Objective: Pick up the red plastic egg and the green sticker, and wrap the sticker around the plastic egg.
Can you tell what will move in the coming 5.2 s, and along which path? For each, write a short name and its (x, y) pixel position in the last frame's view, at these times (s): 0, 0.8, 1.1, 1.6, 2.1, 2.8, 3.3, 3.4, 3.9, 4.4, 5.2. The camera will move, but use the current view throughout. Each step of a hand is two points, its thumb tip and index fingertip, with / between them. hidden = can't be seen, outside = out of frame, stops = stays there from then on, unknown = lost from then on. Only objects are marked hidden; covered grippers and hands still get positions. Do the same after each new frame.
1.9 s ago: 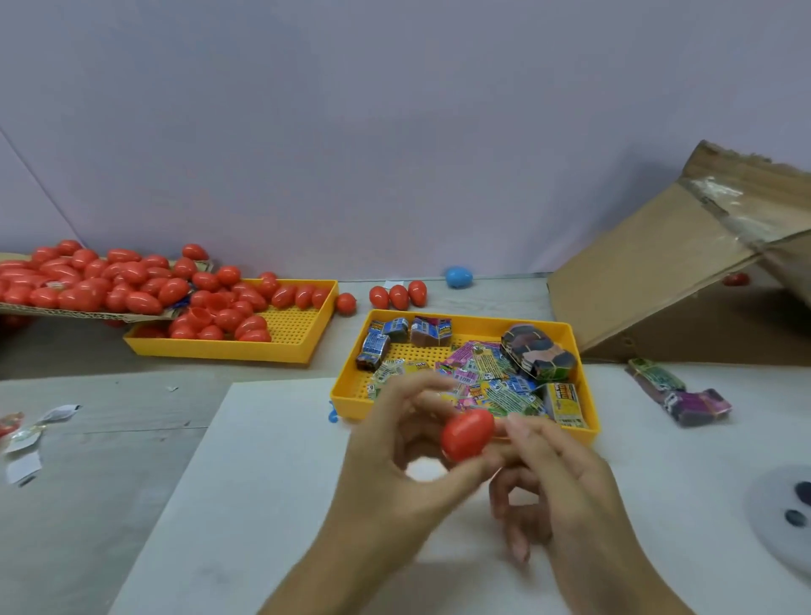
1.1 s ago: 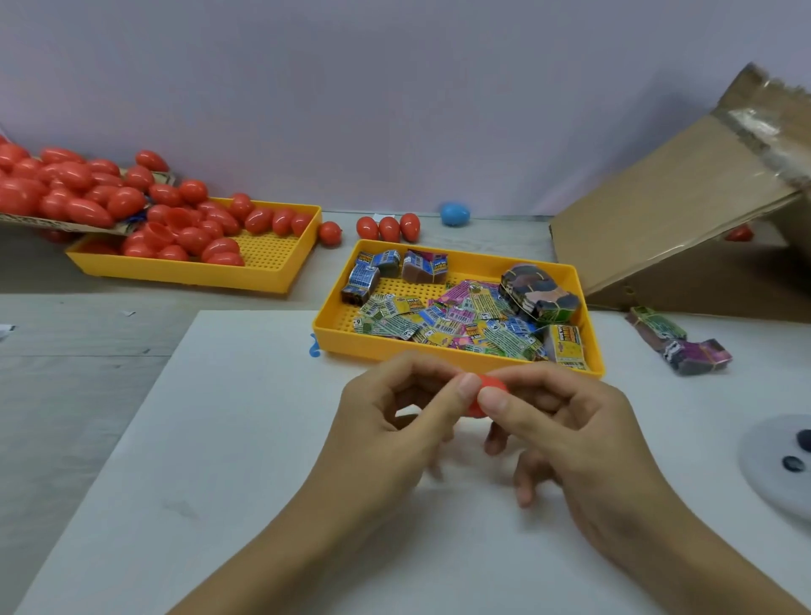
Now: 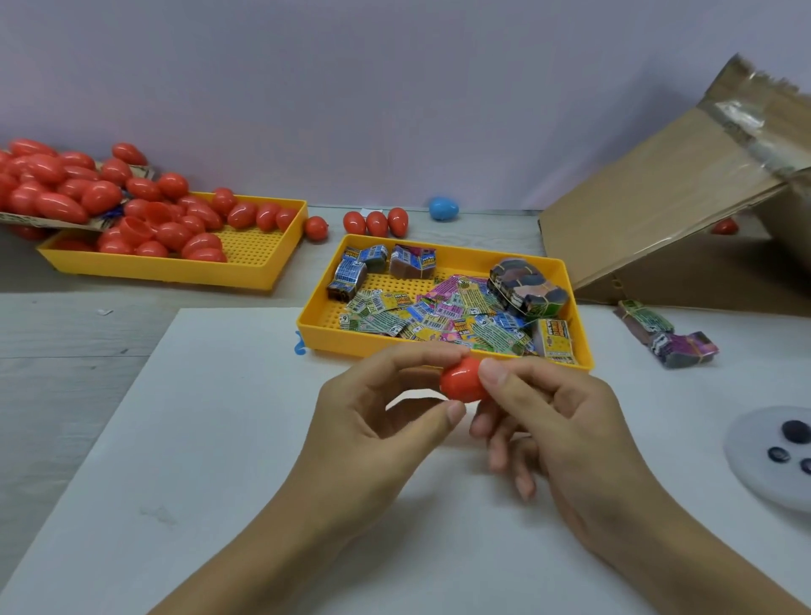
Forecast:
red plastic egg: (465, 379) (463, 377) (457, 373) (432, 344) (432, 362) (436, 389) (408, 387) (407, 386) (414, 387) (407, 390) (422, 394)
green sticker sleeve: hidden hidden hidden hidden (538, 331) (480, 387) (457, 399) (458, 399) (485, 382) (465, 391) (471, 391)
left hand: (454, 408)/(460, 356) (443, 404)/(465, 362) (438, 361)/(449, 361) (421, 362)/(417, 323) (430, 376)/(425, 348) (485, 417)/(480, 393) (450, 400)/(444, 408) (446, 394)/(441, 404) (457, 392)/(461, 385) (459, 397)/(451, 398) (451, 401)/(460, 398)
right hand: (493, 371)/(464, 379) (473, 376)/(463, 364) (464, 401)/(464, 350) (464, 374)/(488, 294) (532, 338)/(540, 302) (494, 398)/(485, 371) (479, 424)/(450, 435) (464, 436)/(450, 453) (500, 431)/(457, 429) (483, 435)/(468, 441) (471, 419)/(470, 412)

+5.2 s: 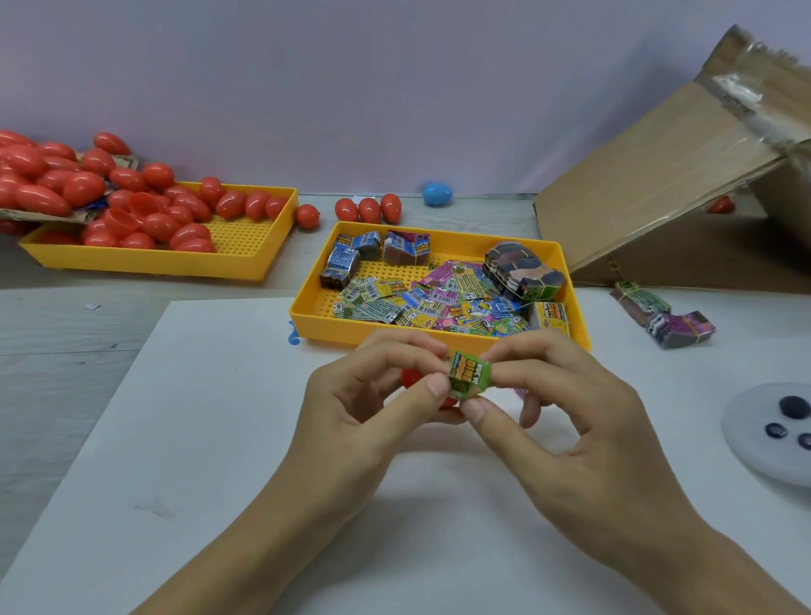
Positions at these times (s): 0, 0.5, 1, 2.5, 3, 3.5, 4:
red plastic egg: (418, 380) (422, 365) (423, 367) (438, 375) stops
left hand: (448, 386)/(457, 383) (439, 370)/(450, 329) (460, 387)/(434, 350) (463, 401)/(448, 361) (473, 400)/(459, 364) (455, 398)/(451, 361) (464, 390)/(463, 354)
right hand: (468, 405)/(468, 397) (480, 384)/(484, 385) (479, 388)/(480, 391) (487, 393)/(479, 398) (486, 391)/(470, 374) (491, 380)/(469, 375) (509, 367)/(478, 375)

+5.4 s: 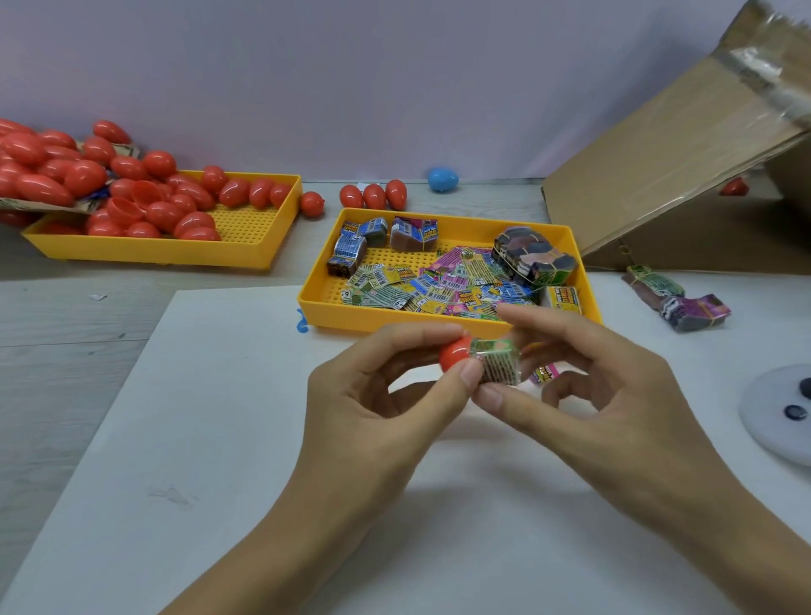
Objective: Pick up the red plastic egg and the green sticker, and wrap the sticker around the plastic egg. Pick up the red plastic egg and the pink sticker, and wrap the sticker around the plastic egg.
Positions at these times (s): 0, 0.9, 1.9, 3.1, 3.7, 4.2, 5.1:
red plastic egg: (464, 355) (476, 353) (497, 365) (488, 361) hidden hidden hidden
red plastic egg: (163, 216) (163, 216) (163, 216) (163, 216) (163, 216) (163, 216) (273, 156)
left hand: (478, 374)/(467, 336) (490, 371)/(477, 309) (464, 363)/(472, 326) (486, 389)/(481, 351) (482, 404)/(443, 300) (435, 356)/(418, 307) (298, 178)/(280, 150)
right hand: (482, 399)/(490, 316) (481, 396)/(486, 314) (477, 411)/(492, 296) (515, 377)/(520, 305) unknown

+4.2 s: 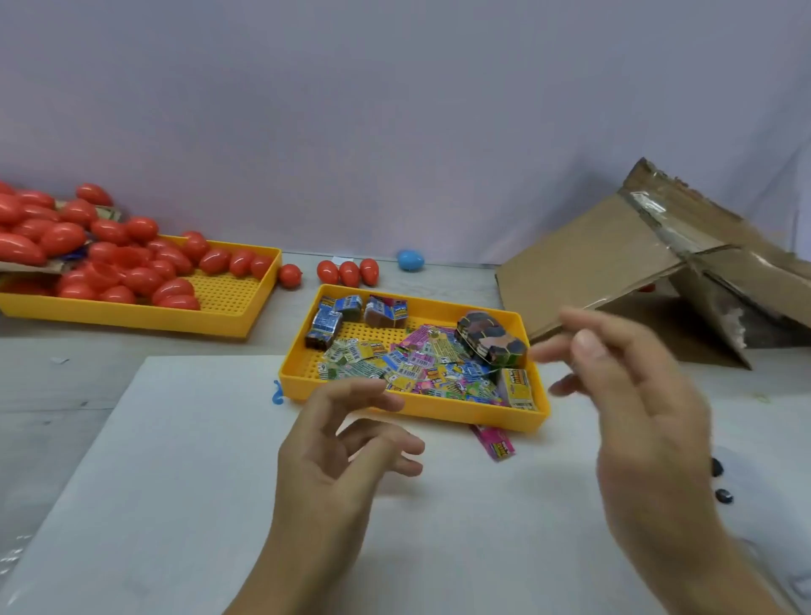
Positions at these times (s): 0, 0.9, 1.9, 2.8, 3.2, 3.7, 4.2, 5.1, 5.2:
red plastic egg: (143, 280) (262, 243) (435, 437) (439, 429) (435, 429) (433, 430) (402, 426) (395, 422) (396, 422)
left hand: (407, 438)/(392, 392) (281, 260)/(267, 235) (414, 414)/(434, 419) (439, 457)/(445, 411) (442, 435)/(447, 412) (426, 456)/(407, 382) (410, 408)/(415, 392) (419, 433)/(415, 394) (418, 434)/(416, 396)
right hand: (587, 339)/(564, 317) (450, 436)/(425, 419) (431, 474)/(430, 405) (454, 429)/(438, 407) (446, 465)/(466, 455) (451, 435)/(441, 423) (441, 444)/(442, 405) (434, 436)/(441, 377) (435, 437)/(446, 384)

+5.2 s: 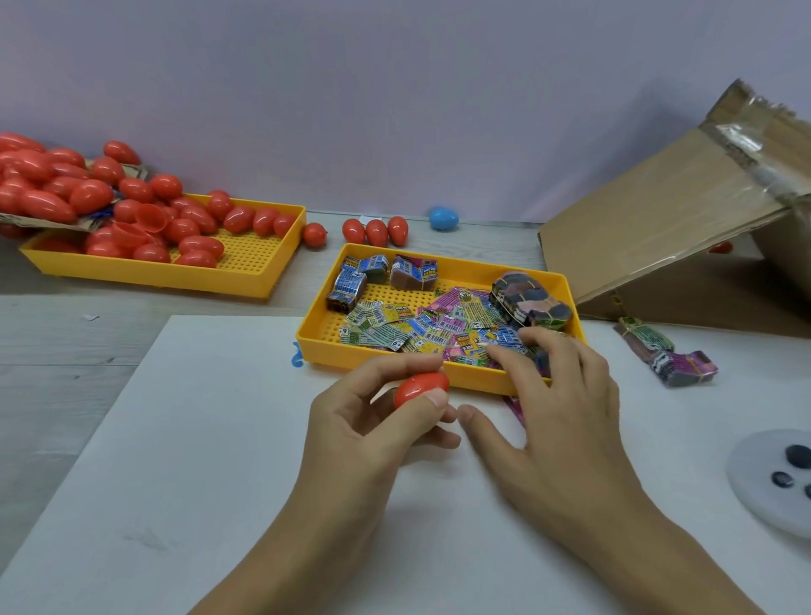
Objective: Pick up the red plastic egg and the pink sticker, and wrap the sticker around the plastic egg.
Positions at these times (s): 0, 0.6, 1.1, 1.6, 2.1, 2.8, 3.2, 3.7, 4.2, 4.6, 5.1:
red plastic egg: (421, 389) (421, 385) (419, 406) (409, 414) (409, 413) hidden hidden (458, 399) (420, 409) (421, 417) (427, 405)
pink sticker sleeve: hidden (534, 366) (483, 394) (471, 393) (503, 414) (501, 427) (501, 435) (489, 421) (477, 425) (487, 418) (497, 409)
left hand: (446, 404)/(446, 362) (436, 395)/(446, 357) (486, 411)/(484, 397) (473, 398)/(468, 415) (462, 396)/(483, 411) (467, 436)/(472, 453) (465, 411)/(482, 449) (469, 419)/(468, 448) (461, 410)/(467, 437) (472, 417)/(477, 440) (472, 402)/(455, 378)
right hand: (467, 407)/(483, 351) (516, 356)/(530, 336) (501, 394)/(489, 328) (497, 409)/(475, 368) (514, 428)/(500, 451) (540, 438)/(470, 440) (513, 439)/(496, 459) (495, 437)/(461, 434) (497, 434)/(493, 432) (499, 425)/(466, 416) (527, 410)/(489, 421)

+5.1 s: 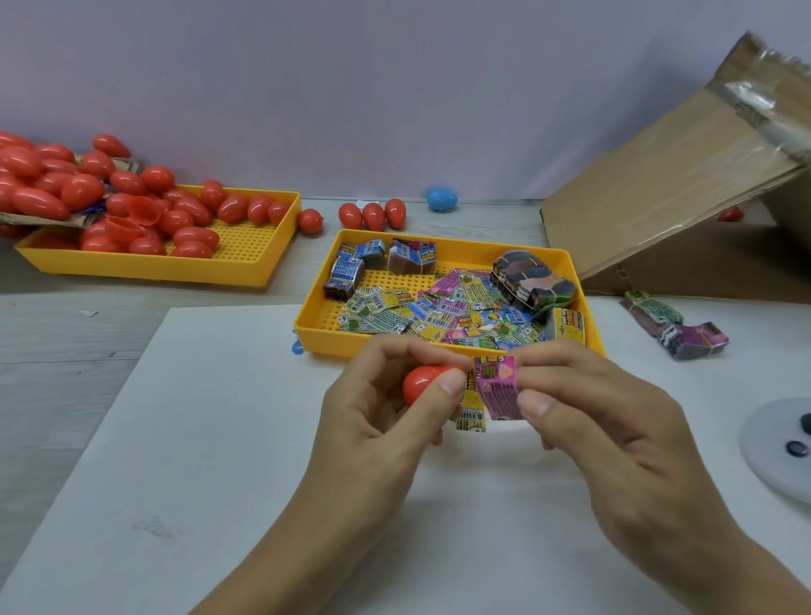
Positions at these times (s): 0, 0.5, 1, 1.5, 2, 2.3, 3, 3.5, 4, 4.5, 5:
red plastic egg: (427, 385) (456, 379) (457, 386) (446, 390) (447, 398) (444, 405) (452, 394) (457, 394) (463, 400) (455, 401) (464, 400)
pink sticker sleeve: (498, 387) (493, 380) (500, 395) (499, 386) (492, 398) (503, 415) (494, 404) (497, 408) (499, 413) (495, 404) (508, 413)
left hand: (472, 381)/(455, 358) (460, 399)/(466, 332) (446, 396)/(468, 343) (441, 402)/(467, 357) (448, 397)/(475, 367) (437, 395)/(467, 386) (457, 400)/(470, 376) (467, 397)/(488, 367) (469, 399)/(494, 369) (471, 403)/(482, 364) (480, 401)/(486, 343)
right hand: (529, 386)/(490, 399) (520, 394)/(489, 385) (532, 395)/(495, 380) (531, 393)/(491, 379) (520, 416)/(484, 406) (532, 414)/(490, 407) (509, 419)/(495, 417) (518, 412)/(494, 426) (520, 408)/(493, 426) (503, 418)/(508, 402) (513, 418)/(495, 413)

